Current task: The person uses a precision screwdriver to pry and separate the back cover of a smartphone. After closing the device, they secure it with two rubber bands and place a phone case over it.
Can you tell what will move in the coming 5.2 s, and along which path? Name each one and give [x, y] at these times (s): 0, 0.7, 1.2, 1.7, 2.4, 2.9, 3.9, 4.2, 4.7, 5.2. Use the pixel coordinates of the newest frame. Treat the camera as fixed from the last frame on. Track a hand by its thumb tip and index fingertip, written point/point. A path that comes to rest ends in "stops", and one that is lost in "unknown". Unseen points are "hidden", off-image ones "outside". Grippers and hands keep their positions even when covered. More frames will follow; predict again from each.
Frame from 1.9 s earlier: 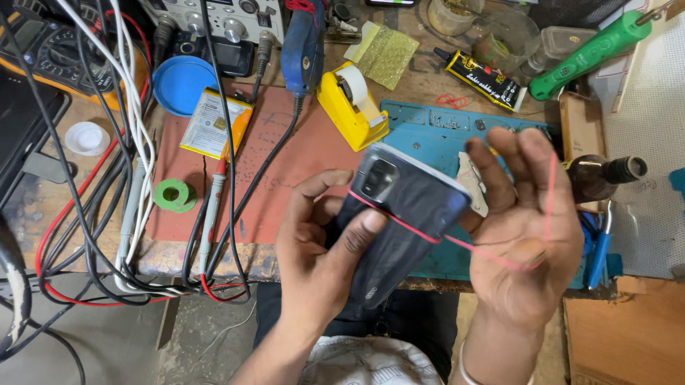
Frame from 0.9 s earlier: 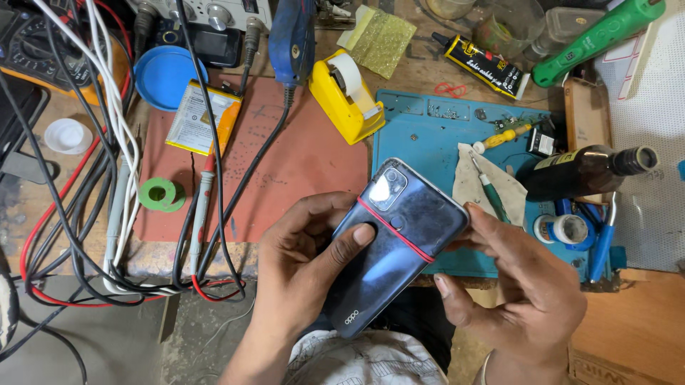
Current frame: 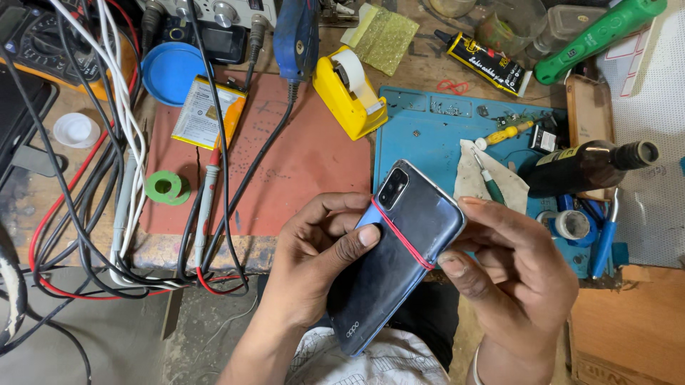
dark blue OPPO smartphone: [391, 252] [392, 230] [352, 214] [414, 271] [420, 270] [432, 267] [432, 278] [430, 280] [423, 275] [375, 309]
red rubber band: [402, 235] [398, 226] [334, 203] [384, 309] [383, 313] [382, 317] [415, 331] [416, 331] [400, 321] [359, 343]
left hand: [371, 232]/[369, 203] [377, 243]/[346, 196] [337, 238]/[304, 192] [393, 285]/[396, 265] [395, 292]/[392, 252] [396, 289]/[392, 252] [386, 283]/[411, 253] [389, 292]/[413, 259] [380, 278]/[384, 258] [335, 277]/[348, 282]
right hand: [445, 261]/[478, 203] [442, 238]/[471, 178] [404, 265]/[411, 238] [441, 262]/[446, 235] [451, 273]/[444, 231] [447, 261]/[454, 238] [490, 206]/[468, 185] [489, 205]/[469, 184] [478, 262]/[469, 238] [421, 306]/[421, 274]

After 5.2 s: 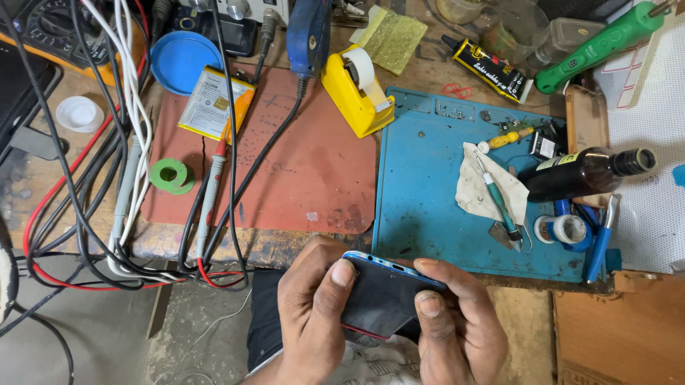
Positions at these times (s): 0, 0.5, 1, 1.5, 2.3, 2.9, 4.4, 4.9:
dark blue OPPO smartphone: [383, 299] [388, 296] [366, 299] [360, 295] [371, 300] [404, 320] [276, 238] [428, 348]
red rubber band: [366, 333] [377, 322] [351, 335] [346, 334] [352, 340] [360, 348] [299, 284] [333, 291]
red rubber band: [458, 91] [458, 91] [458, 91] [450, 83] [390, 258] [500, 284] [441, 265] [438, 302]
left hand: [346, 266]/[356, 272] [348, 275]/[361, 268] [327, 265]/[340, 267] [320, 258]/[338, 263] [340, 255]/[357, 270] [381, 271]/[390, 286] [227, 221]/[259, 218] [407, 349]/[404, 333]
right hand: [428, 298]/[428, 267] [433, 299]/[431, 270] [492, 155]/[485, 142] [461, 82]/[460, 81] [397, 260]/[388, 251] [517, 276]/[540, 232] unknown

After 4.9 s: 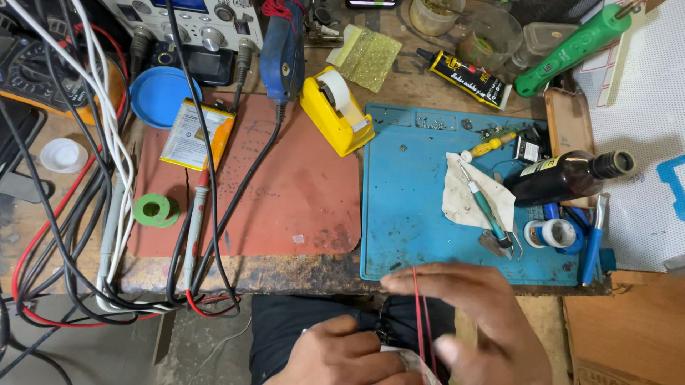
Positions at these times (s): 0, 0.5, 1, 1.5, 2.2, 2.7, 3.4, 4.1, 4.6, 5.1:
dark blue OPPO smartphone: [415, 369] [361, 279] [381, 308] [381, 281] [378, 282] [384, 294] [362, 241] [366, 251] [308, 208] [377, 241]
red rubber band: [317, 317] [351, 321] [348, 326] [346, 330] [345, 330] [336, 320] [362, 204] [367, 232] [302, 179] [372, 221]
red rubber band: [422, 321] [442, 286] [404, 306] [395, 264] [392, 264] [403, 279] [365, 298] [371, 309] [331, 262] [386, 294]
left hand: [394, 371]/[391, 354] [309, 259]/[333, 259] [394, 300]/[367, 265] [355, 260]/[359, 235] [356, 259]/[361, 232] [369, 289]/[354, 238] [299, 227]/[384, 215] [306, 247]/[363, 231] [251, 213]/[333, 188] [322, 251]/[390, 216]
right hand: [450, 343]/[419, 282] [621, 306]/[599, 266] [425, 311]/[415, 258] [426, 310]/[453, 253] [428, 300]/[447, 255] [418, 303]/[426, 273] [398, 305]/[402, 301] [410, 277]/[429, 247] [387, 344]/[392, 321] [283, 298]/[288, 292]

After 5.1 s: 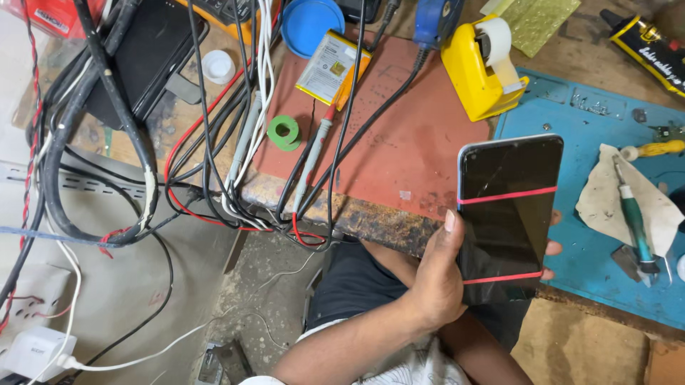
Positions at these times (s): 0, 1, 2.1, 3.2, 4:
dark blue OPPO smartphone: [506, 219] [495, 232] [448, 162] [459, 176] [462, 193]
red rubber band: [507, 196] [497, 197] [442, 126] [456, 138] [465, 158]
red rubber band: [503, 278] [503, 291] [464, 218] [473, 235] [470, 253]
gray charging cable: hidden hidden [465, 269] [462, 277] [467, 308]
left hand: [446, 212]/[522, 197] [434, 216]/[526, 200] [392, 155]/[471, 131] [403, 167]/[490, 151] [407, 176]/[494, 161]
right hand: [353, 255]/[358, 251] [448, 229]/[433, 231] [463, 284]/[480, 265] [457, 289]/[474, 273] [391, 307]/[420, 292]

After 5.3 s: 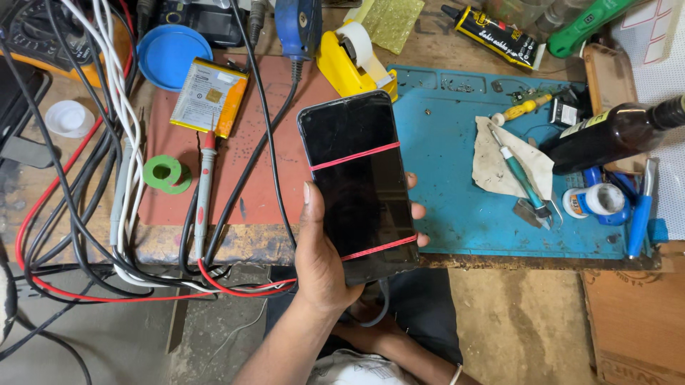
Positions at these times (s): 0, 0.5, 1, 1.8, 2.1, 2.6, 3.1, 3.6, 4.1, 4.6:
dark blue OPPO smartphone: [360, 190] [363, 185] [364, 184] [363, 184] [369, 188] [365, 185] [364, 175] [382, 208] [370, 190] [371, 197]
red rubber band: [354, 156] [359, 154] [360, 153] [358, 154] [365, 157] [359, 154] [360, 145] [372, 175] [364, 156] [365, 162]
red rubber band: [379, 248] [383, 244] [383, 243] [385, 243] [391, 245] [390, 243] [385, 233] [409, 259] [392, 247] [392, 254]
gray charging cable: [384, 303] [388, 295] [388, 293] [392, 290] [400, 292] [403, 291] [397, 281] [428, 301] [405, 298] [403, 307]
left hand: [302, 185]/[387, 158] [305, 182]/[389, 158] [307, 180]/[390, 155] [305, 184]/[387, 155] [312, 183]/[392, 159] [311, 182]/[386, 155] [312, 171]/[384, 149] [326, 204]/[395, 171] [317, 182]/[390, 156] [315, 193]/[391, 165]
right hand: [325, 328]/[335, 298] [330, 317]/[333, 293] [328, 314]/[326, 291] [361, 310]/[369, 289] [545, 349]/[503, 337] [683, 150]/outside [647, 128]/outside [672, 104]/outside [679, 131]/outside [529, 281]/[541, 248]

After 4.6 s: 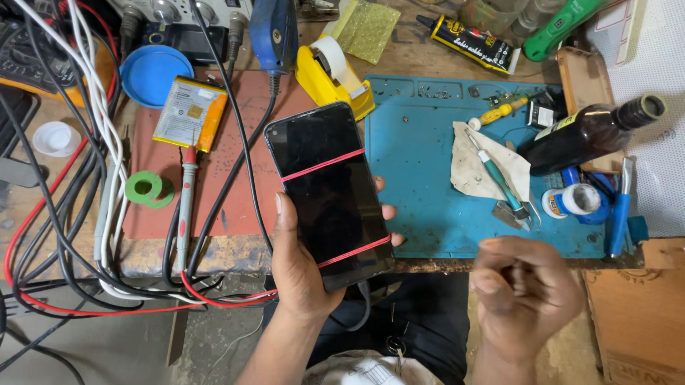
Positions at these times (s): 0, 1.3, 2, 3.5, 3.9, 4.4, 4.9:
dark blue OPPO smartphone: [331, 198] [321, 213] [327, 206] [331, 200] [331, 200] [327, 202] [310, 204]
red rubber band: [322, 165] [308, 178] [317, 170] [325, 167] [324, 165] [318, 169] [296, 175]
red rubber band: [354, 252] [349, 268] [352, 262] [353, 256] stops
gray charging cable: [366, 304] [365, 329] [366, 321] [363, 306] [365, 309] [363, 302] [368, 289]
left hand: [273, 196]/[351, 166] [258, 221]/[341, 176] [265, 206]/[345, 167] [271, 196]/[356, 166] [270, 199]/[352, 166] [266, 203]/[348, 169] [253, 220]/[325, 170]
right hand: [487, 270]/[501, 238] [464, 264]/[458, 254] [466, 254]/[460, 248] [462, 254]/[461, 250] [461, 254]/[461, 248] [362, 313]/[380, 295] [354, 292]/[375, 275]

